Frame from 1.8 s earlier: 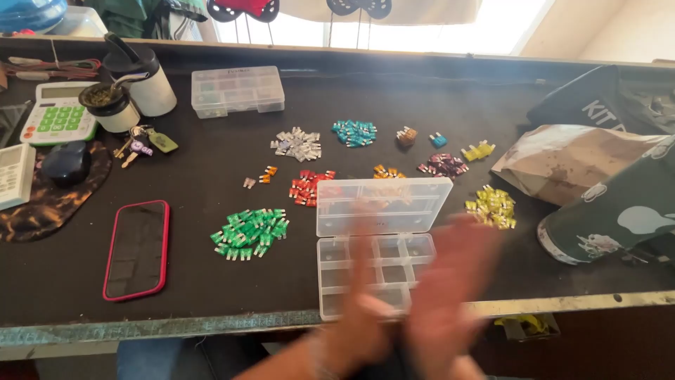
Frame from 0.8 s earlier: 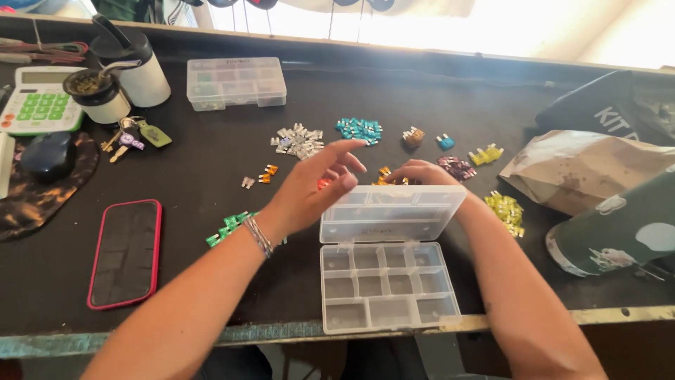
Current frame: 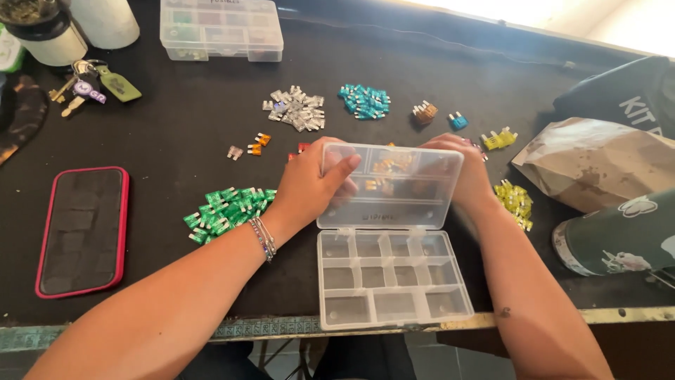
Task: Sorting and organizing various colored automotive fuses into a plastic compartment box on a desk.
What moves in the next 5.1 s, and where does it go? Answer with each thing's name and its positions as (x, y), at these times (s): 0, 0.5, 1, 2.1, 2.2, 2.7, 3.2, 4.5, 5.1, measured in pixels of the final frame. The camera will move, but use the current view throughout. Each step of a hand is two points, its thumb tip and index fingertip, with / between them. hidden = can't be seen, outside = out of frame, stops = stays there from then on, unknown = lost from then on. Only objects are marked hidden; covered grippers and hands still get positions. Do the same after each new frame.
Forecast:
clear plastic compartment box with open lid: (388, 235) (368, 225) (389, 225) (388, 227) (389, 226) (387, 220) (390, 225) (399, 218) (399, 218)
orange blade fuse: hidden hidden hidden hidden hidden hidden hidden (468, 176) (400, 222)
left hand: (361, 159)/(351, 151) (344, 142)/(335, 128) (399, 209)/(395, 177) (339, 242)/(331, 237) (340, 245)/(328, 237) (342, 245)/(327, 241) (342, 246)/(330, 242) (386, 227)/(382, 216) (389, 219)/(389, 221)
right hand: (419, 170)/(418, 155) (480, 132)/(482, 141) (401, 195)/(415, 189) (424, 191)/(427, 172) (422, 193)/(425, 173) (408, 198)/(414, 181) (407, 202)/(413, 187) (512, 164)/(476, 177) (403, 220)/(401, 217)

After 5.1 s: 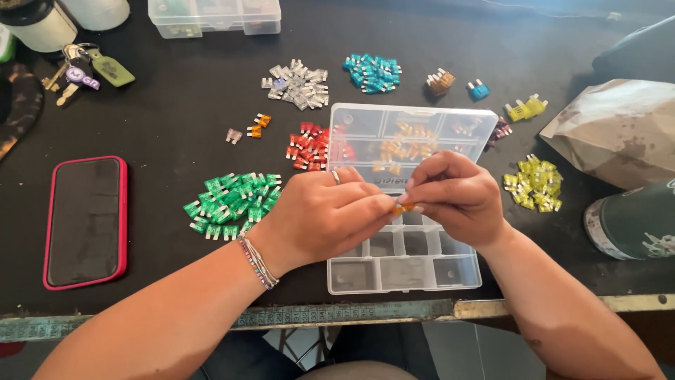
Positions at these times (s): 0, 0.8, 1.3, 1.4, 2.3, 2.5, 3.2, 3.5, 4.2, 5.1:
orange blade fuse: (402, 209) (353, 218) (352, 222) (352, 222) (352, 222) (352, 222) (352, 222) hidden hidden hidden
orange blade fuse: hidden hidden hidden hidden (387, 196) (390, 202) (363, 211) (349, 218) (349, 218) hidden
left hand: (390, 205)/(390, 207) (340, 215)/(329, 211) (351, 212)/(334, 210) (354, 206)/(339, 205) (379, 190)/(378, 192) (378, 191)/(374, 197) (330, 187)/(334, 205) (324, 189)/(331, 207) (349, 187)/(341, 203) (390, 205)/(390, 195)
right hand: (408, 204)/(406, 201) (447, 159)/(452, 140) (440, 160)/(447, 146) (461, 140)/(466, 132) (392, 193)/(393, 191) (388, 207)/(395, 199) (521, 97)/(513, 91) (458, 143)/(454, 133) (451, 142)/(447, 125) (407, 187)/(407, 187)

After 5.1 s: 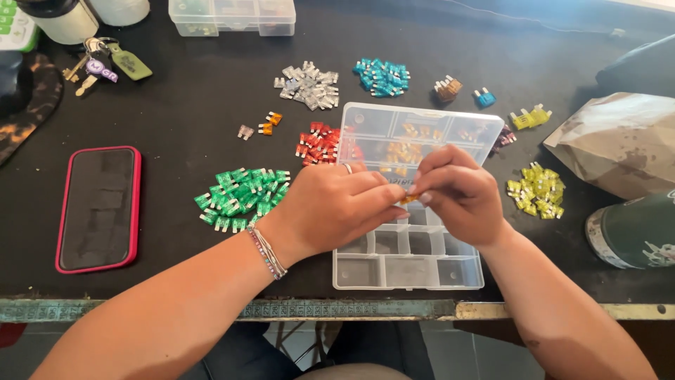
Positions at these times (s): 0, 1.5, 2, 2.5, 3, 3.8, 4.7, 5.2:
orange blade fuse: (409, 197) (363, 222) (363, 222) hidden hidden hidden hidden hidden
orange blade fuse: hidden hidden hidden (463, 143) (400, 202) (356, 217) hidden hidden
orange blade fuse: hidden hidden hidden hidden hidden hidden (474, 152) (404, 203)
left hand: (400, 205)/(400, 195) (355, 206)/(361, 205) (346, 191)/(345, 210) (377, 181)/(401, 185) (389, 194)/(377, 202) (352, 215)/(341, 208) (378, 200)/(353, 200) (392, 191)/(396, 195)
right hand: (416, 189)/(416, 189) (453, 151)/(456, 139) (464, 137)/(464, 132) (483, 141)/(476, 149) (406, 197)/(407, 200) (458, 145)/(461, 138) (490, 132)/(486, 148) (404, 209)/(415, 201)

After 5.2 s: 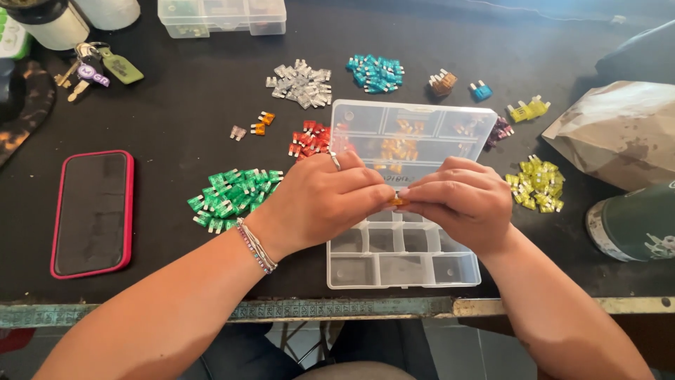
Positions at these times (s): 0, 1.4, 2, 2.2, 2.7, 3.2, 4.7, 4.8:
orange blade fuse: (398, 201) (348, 219) hidden hidden hidden hidden hidden hidden
orange blade fuse: hidden hidden hidden (551, 71) (401, 197) (398, 205) (349, 215) (350, 215)
left hand: (383, 189)/(387, 192) (355, 203)/(336, 203) (356, 185)/(354, 192) (341, 180)/(369, 192) (390, 200)/(394, 189) (384, 190)/(383, 201) (337, 215)/(330, 212) (340, 212)/(329, 209)
right hand: (396, 207)/(407, 198) (425, 151)/(428, 137) (472, 113)/(476, 103) (555, 75)/(579, 76) (403, 194)/(418, 182) (399, 204)/(408, 193) (445, 136)/(446, 124) (450, 136)/(450, 126)

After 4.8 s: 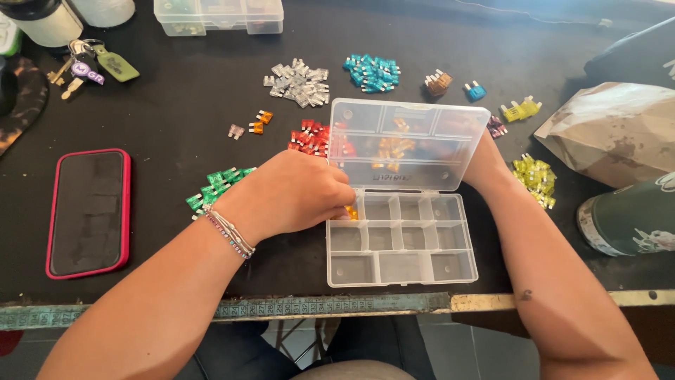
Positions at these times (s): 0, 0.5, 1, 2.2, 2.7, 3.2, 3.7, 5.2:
orange blade fuse: hidden hidden hidden (395, 194) (353, 209) hidden hidden hidden
orange blade fuse: hidden hidden hidden hidden hidden hidden (518, 92) (354, 209)
left hand: (341, 208)/(330, 205) (361, 218)/(332, 206) (370, 196)/(340, 197) (385, 190)/(383, 193) (350, 210)/(345, 200) (361, 238)/(344, 210) (372, 204)/(345, 192) (346, 203)/(325, 206)
right hand: (448, 134)/(448, 124) (440, 137)/(439, 129) (493, 93)/(495, 86) (401, 191)/(402, 184) (467, 115)/(477, 116) (428, 148)/(430, 135) (516, 93)/(553, 74) (455, 129)/(456, 117)

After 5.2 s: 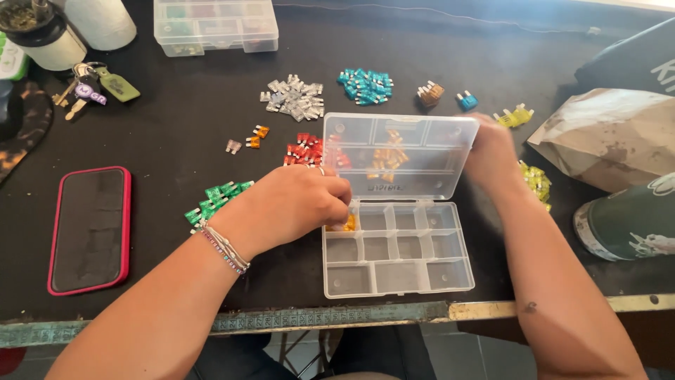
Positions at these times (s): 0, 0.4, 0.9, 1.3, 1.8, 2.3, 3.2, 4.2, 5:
orange blade fuse: hidden hidden hidden (524, 91) (386, 220) (371, 222) (350, 220) hidden hidden
left hand: (341, 215)/(321, 218) (355, 241)/(339, 221) (360, 234)/(336, 218) (368, 225)/(346, 207) (384, 225)/(370, 209) (373, 215)/(355, 215) (350, 225)/(328, 215) (371, 204)/(360, 200) (358, 186)/(350, 203)
right hand: (448, 140)/(448, 128) (409, 157)/(407, 146) (434, 141)/(432, 133) (528, 96)/(533, 85) (383, 217)/(390, 215) (383, 215)/(390, 209) (409, 157)/(407, 150) (381, 204)/(381, 200) (383, 203)/(386, 202)

